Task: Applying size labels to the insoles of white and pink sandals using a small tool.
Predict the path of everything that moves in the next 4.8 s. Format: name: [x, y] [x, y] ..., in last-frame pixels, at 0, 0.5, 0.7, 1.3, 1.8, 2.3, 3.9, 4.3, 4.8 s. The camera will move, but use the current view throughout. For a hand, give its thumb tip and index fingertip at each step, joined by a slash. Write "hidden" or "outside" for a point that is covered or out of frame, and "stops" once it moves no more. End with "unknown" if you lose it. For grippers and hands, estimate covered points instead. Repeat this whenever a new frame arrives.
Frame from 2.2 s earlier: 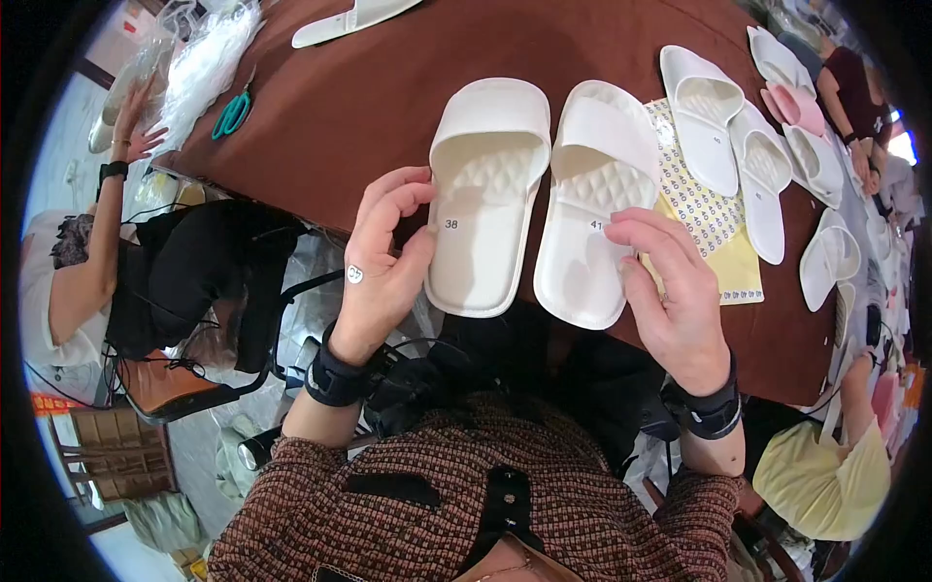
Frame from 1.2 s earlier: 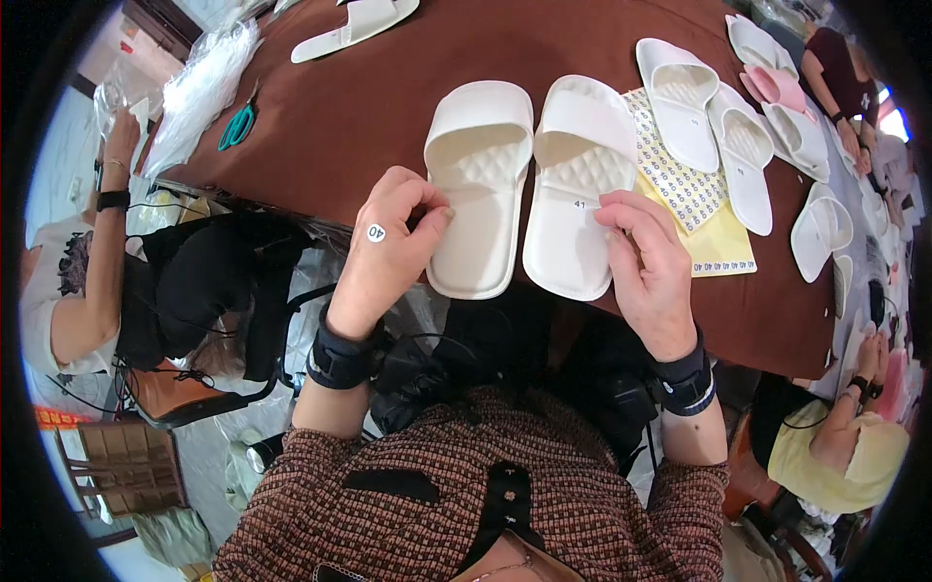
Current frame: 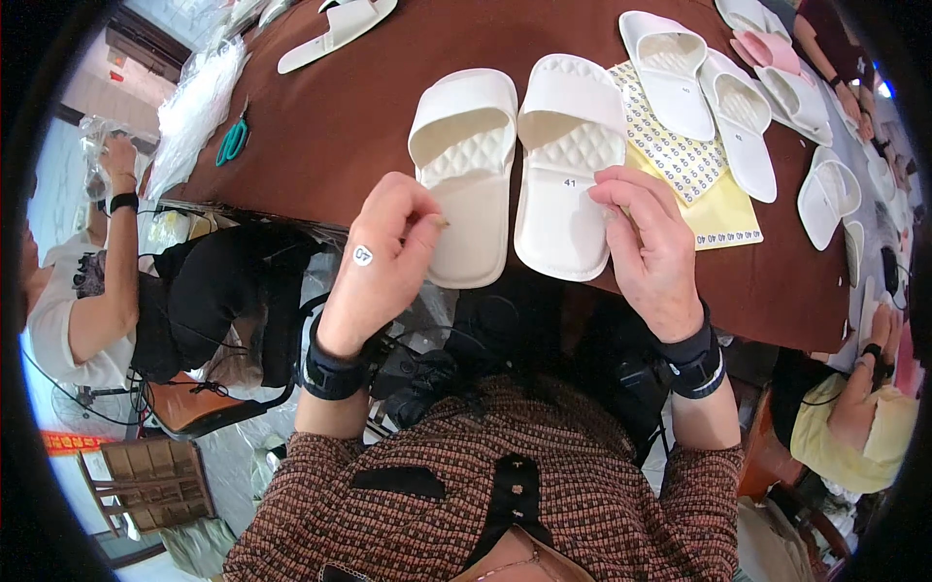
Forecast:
small round 38 size sticker: [444, 221] [456, 221] [461, 221] [474, 220] hidden hidden [472, 224] [469, 198] [486, 208]
left hand: [434, 223]/[430, 217] [469, 221]/[468, 209] [473, 220]/[473, 202] [455, 211]/[457, 200] [462, 262]/[482, 241] [465, 268]/[481, 245] [422, 249]/[436, 244] [414, 227]/[429, 221] [436, 241]/[448, 236]

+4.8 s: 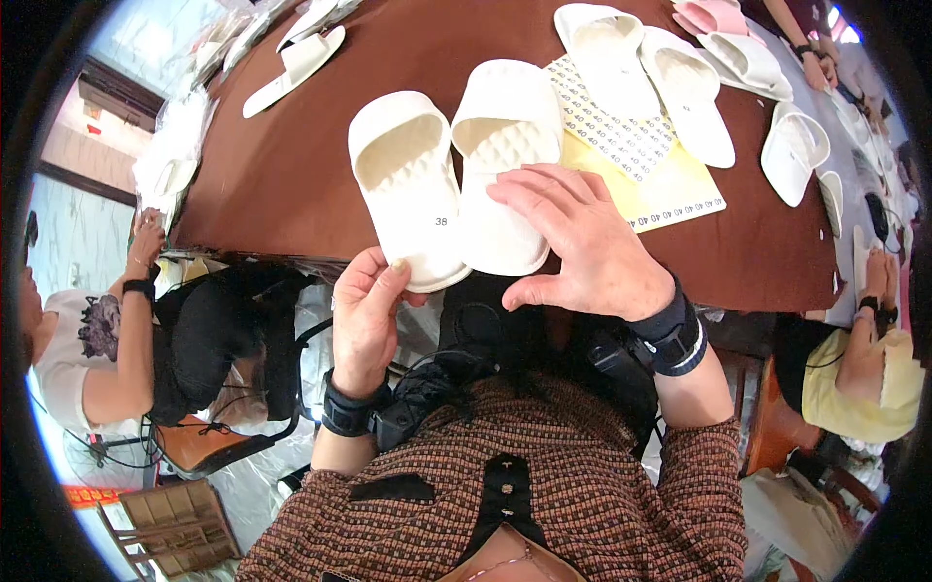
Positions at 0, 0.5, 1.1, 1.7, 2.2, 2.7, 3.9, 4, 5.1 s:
white slide sandal, size 38: [408, 191] [414, 194] [445, 205] [373, 160] [448, 133] [537, 57] [760, 91] stops
white slide sandal, size 41: [507, 166] [508, 163] [528, 186] [527, 160] [497, 169] [599, 115] [756, 109] stops
white slide sandal, size 38: hidden hidden [312, 17] [312, 17] [312, 17] [312, 17] [312, 17] [312, 17] outside
left hand: [398, 259]/[410, 252] [450, 279]/[449, 258] [465, 292]/[469, 264] [434, 277]/[418, 227] [511, 268]/[499, 219] [493, 264]/[488, 247] [296, 87]/[290, 91] [294, 80]/[287, 85] outside
right hand: [514, 284]/[499, 198] [511, 262]/[493, 204] [539, 132]/[542, 92] [626, 130]/[615, 141] [601, 214]/[561, 198] [710, 172]/[681, 156] [791, 119]/[779, 97] [794, 114]/[782, 92] [729, 178]/[714, 130]

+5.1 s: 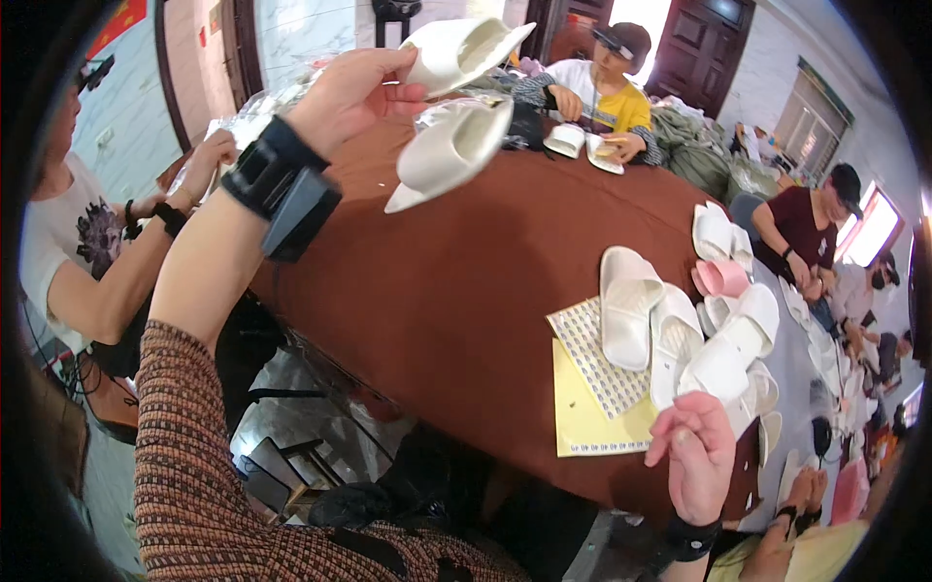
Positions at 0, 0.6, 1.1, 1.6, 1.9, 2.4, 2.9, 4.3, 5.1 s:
white slide sandal, size 38: [463, 52] [586, 167] [638, 266] [557, 315] [517, 351] [484, 376] [485, 374] [542, 347] [547, 356]
white slide sandal, size 38: [451, 153] [569, 325] [619, 353] [632, 330] [593, 281] [525, 317] [534, 322] [492, 301] [484, 326]
left hand: [411, 52]/[420, 60] [527, 136]/[544, 166] [586, 226]/[597, 261] [508, 274]/[512, 303] [477, 323]/[476, 327] [460, 352]/[473, 344] [489, 342]/[508, 319] [469, 315]/[484, 298] [445, 364]/[457, 342]
right hand: [676, 431]/[679, 398] [613, 466]/[658, 389] [596, 395]/[620, 359] [637, 363]/[627, 342] [635, 320]/[611, 307] [601, 371]/[593, 353] [629, 330]/[621, 309] [590, 346]/[586, 321] [588, 355]/[594, 320]

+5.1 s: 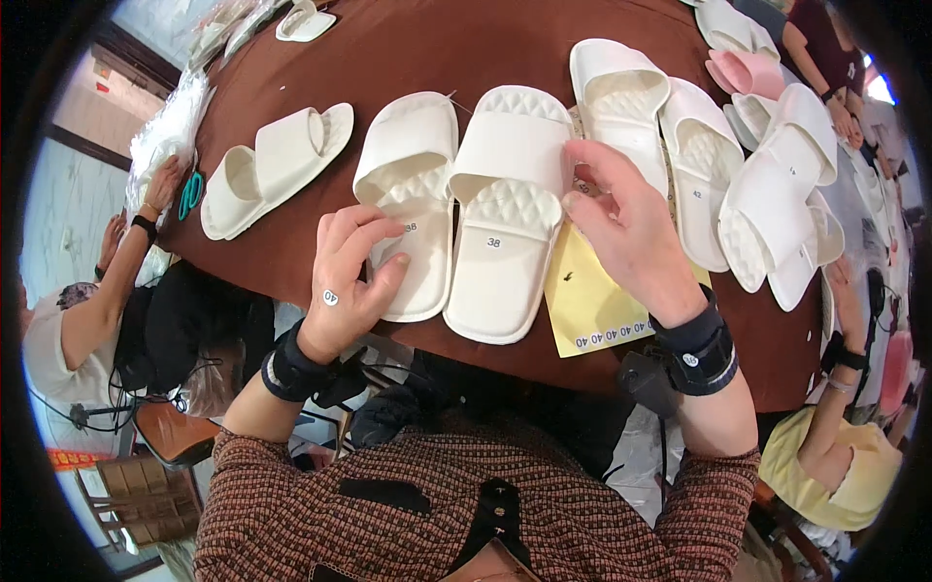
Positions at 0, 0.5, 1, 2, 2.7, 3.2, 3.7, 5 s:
left hand: [391, 259]/[394, 229] [437, 308]/[440, 274] [473, 306]/[472, 281] [472, 294]/[479, 273] [480, 305]/[484, 279] [491, 318]/[489, 288] [486, 317]/[486, 286] [485, 312]/[485, 288]
right hand: [573, 197]/[571, 144] [589, 194]/[577, 158] [650, 154]/[633, 130] [607, 335]/[604, 307] [536, 243]/[520, 212] [544, 246]/[521, 222] [543, 244]/[518, 217] [535, 235]/[511, 206]

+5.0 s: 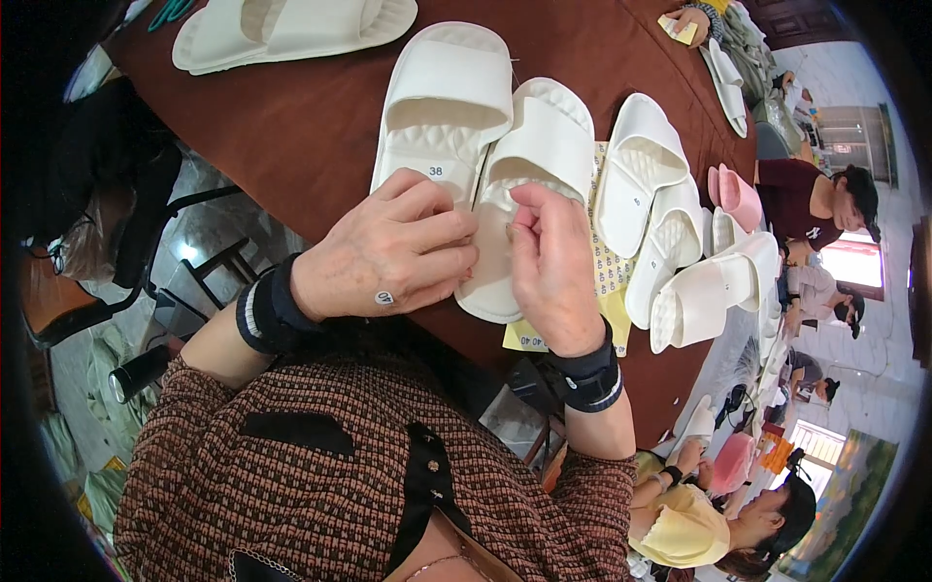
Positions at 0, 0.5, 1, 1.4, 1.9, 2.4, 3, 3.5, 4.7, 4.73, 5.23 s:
right hand: [522, 228]/[520, 195] [519, 231]/[524, 201] [522, 227]/[512, 191] [520, 228]/[519, 196] [517, 229]/[505, 196] [522, 237]/[508, 200] [524, 249]/[510, 221] [532, 255]/[524, 228] [523, 247]/[512, 218] stops

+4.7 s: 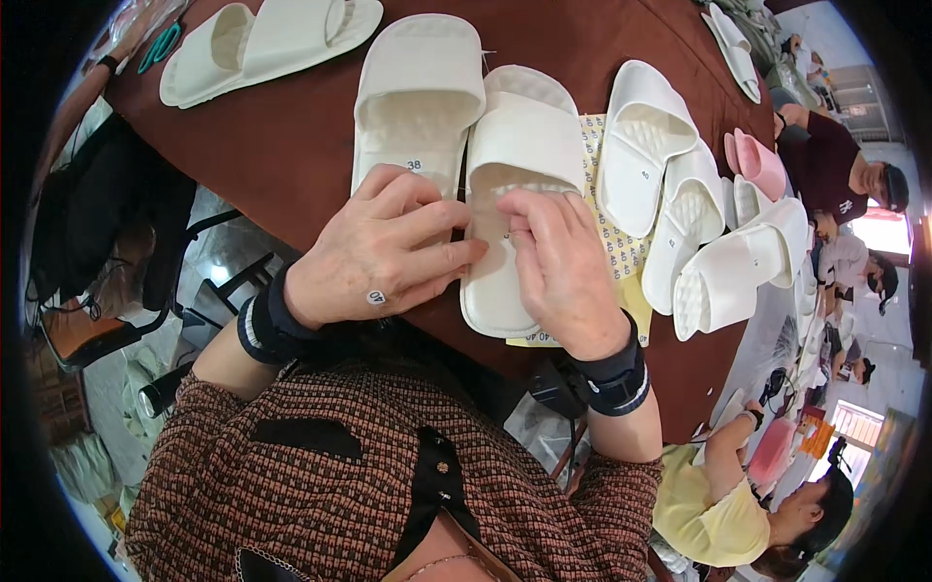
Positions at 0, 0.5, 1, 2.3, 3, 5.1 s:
right hand: [524, 235]/[507, 206] [529, 239]/[514, 210] [533, 242]/[516, 219] [533, 250]/[516, 236] [550, 248]/[530, 227] [550, 247]/[552, 226]

